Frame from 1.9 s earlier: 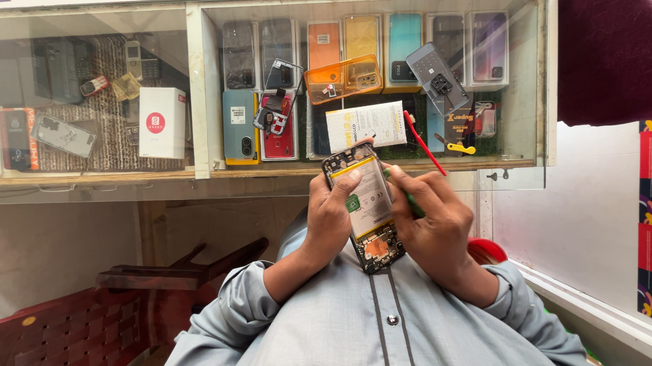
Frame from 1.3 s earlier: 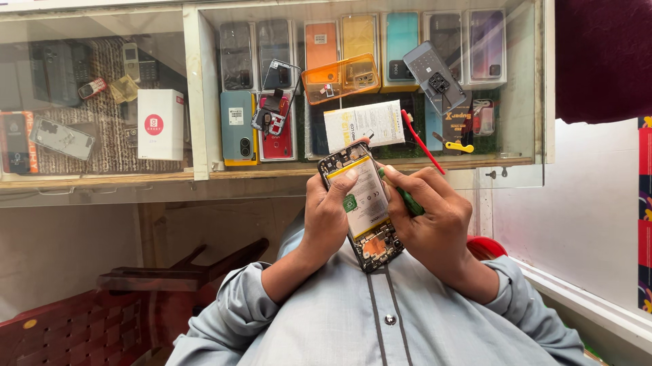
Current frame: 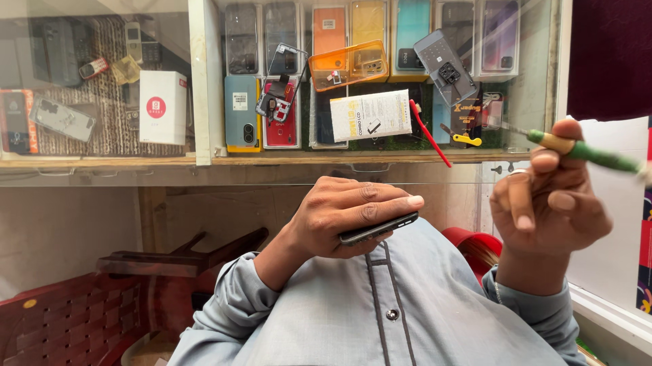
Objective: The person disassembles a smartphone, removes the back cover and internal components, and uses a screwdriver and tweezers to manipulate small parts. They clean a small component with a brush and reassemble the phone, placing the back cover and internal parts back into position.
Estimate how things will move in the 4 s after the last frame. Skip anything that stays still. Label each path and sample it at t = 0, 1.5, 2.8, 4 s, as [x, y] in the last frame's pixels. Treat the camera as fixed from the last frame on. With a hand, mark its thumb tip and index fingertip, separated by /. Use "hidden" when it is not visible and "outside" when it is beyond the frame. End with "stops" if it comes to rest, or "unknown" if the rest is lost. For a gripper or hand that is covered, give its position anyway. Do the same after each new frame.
opened smartphone with exposed battery: [379, 228] [354, 254] outside outside
green-handled screwdriver: [589, 154] [454, 104] stops
left hand: [390, 224]/[415, 200] [378, 213]/[399, 224] outside outside
right hand: [578, 178]/[547, 144] [400, 243]/[404, 243] outside outside

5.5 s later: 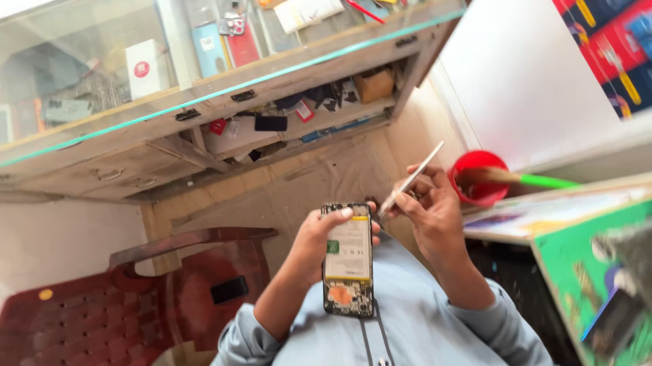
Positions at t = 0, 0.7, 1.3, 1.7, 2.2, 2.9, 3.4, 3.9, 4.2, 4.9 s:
opened smartphone with exposed battery: [347, 258] [417, 205] [360, 79] [345, 38] [357, 12] [358, 23] [357, 26] [351, 14] [358, 28] [357, 34]
metal tweezers: [412, 178] [477, 109] outside outside outside outside outside outside outside outside
left hand: [347, 207]/[371, 203] [410, 155]/[423, 145] [367, 27]/[385, 32] outside/[371, 4] outside outside/[386, 0] outside/[387, 2] outside [381, 8]/[389, 6] [383, 12]/[388, 18]
right hand: [399, 190]/[410, 164] [461, 123]/[472, 104] outside outside outside outside outside outside outside outside

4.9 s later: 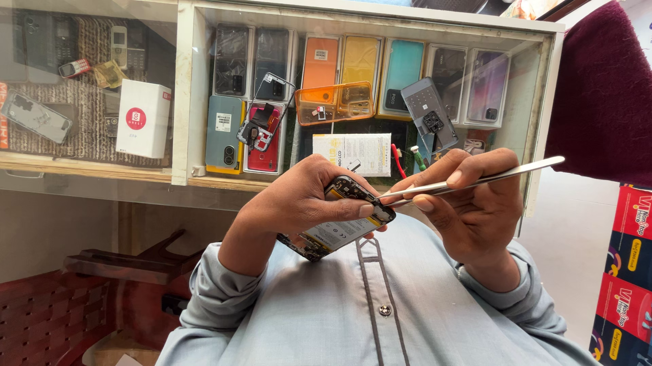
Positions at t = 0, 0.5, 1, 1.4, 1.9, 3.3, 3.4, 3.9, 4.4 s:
opened smartphone with exposed battery: [335, 221] [335, 221] [333, 221] [330, 223] [333, 223] [336, 194] [325, 191] [344, 189] [365, 192]
metal tweezers: [472, 180] [463, 175] [461, 178] [455, 176] [460, 175] [429, 162] [425, 147] [417, 155] hidden
red toothbrush: [401, 171] [401, 171] [401, 171] [401, 171] [401, 171] [401, 171] [401, 171] [401, 171] [424, 158]
left hand: [371, 216]/[379, 208] [368, 215]/[377, 208] [367, 211]/[376, 204] [365, 213]/[374, 206] [368, 212]/[378, 205] [352, 179]/[366, 167] [339, 161]/[352, 150] [354, 167]/[366, 155] [377, 192]/[388, 172]
right hand: [425, 192]/[457, 171] [420, 192]/[451, 168] [416, 191]/[450, 172] [415, 191]/[446, 170] [419, 188]/[449, 168] [421, 168]/[434, 139] [420, 172]/[425, 151] [404, 170]/[413, 164] [420, 158]/[420, 153]

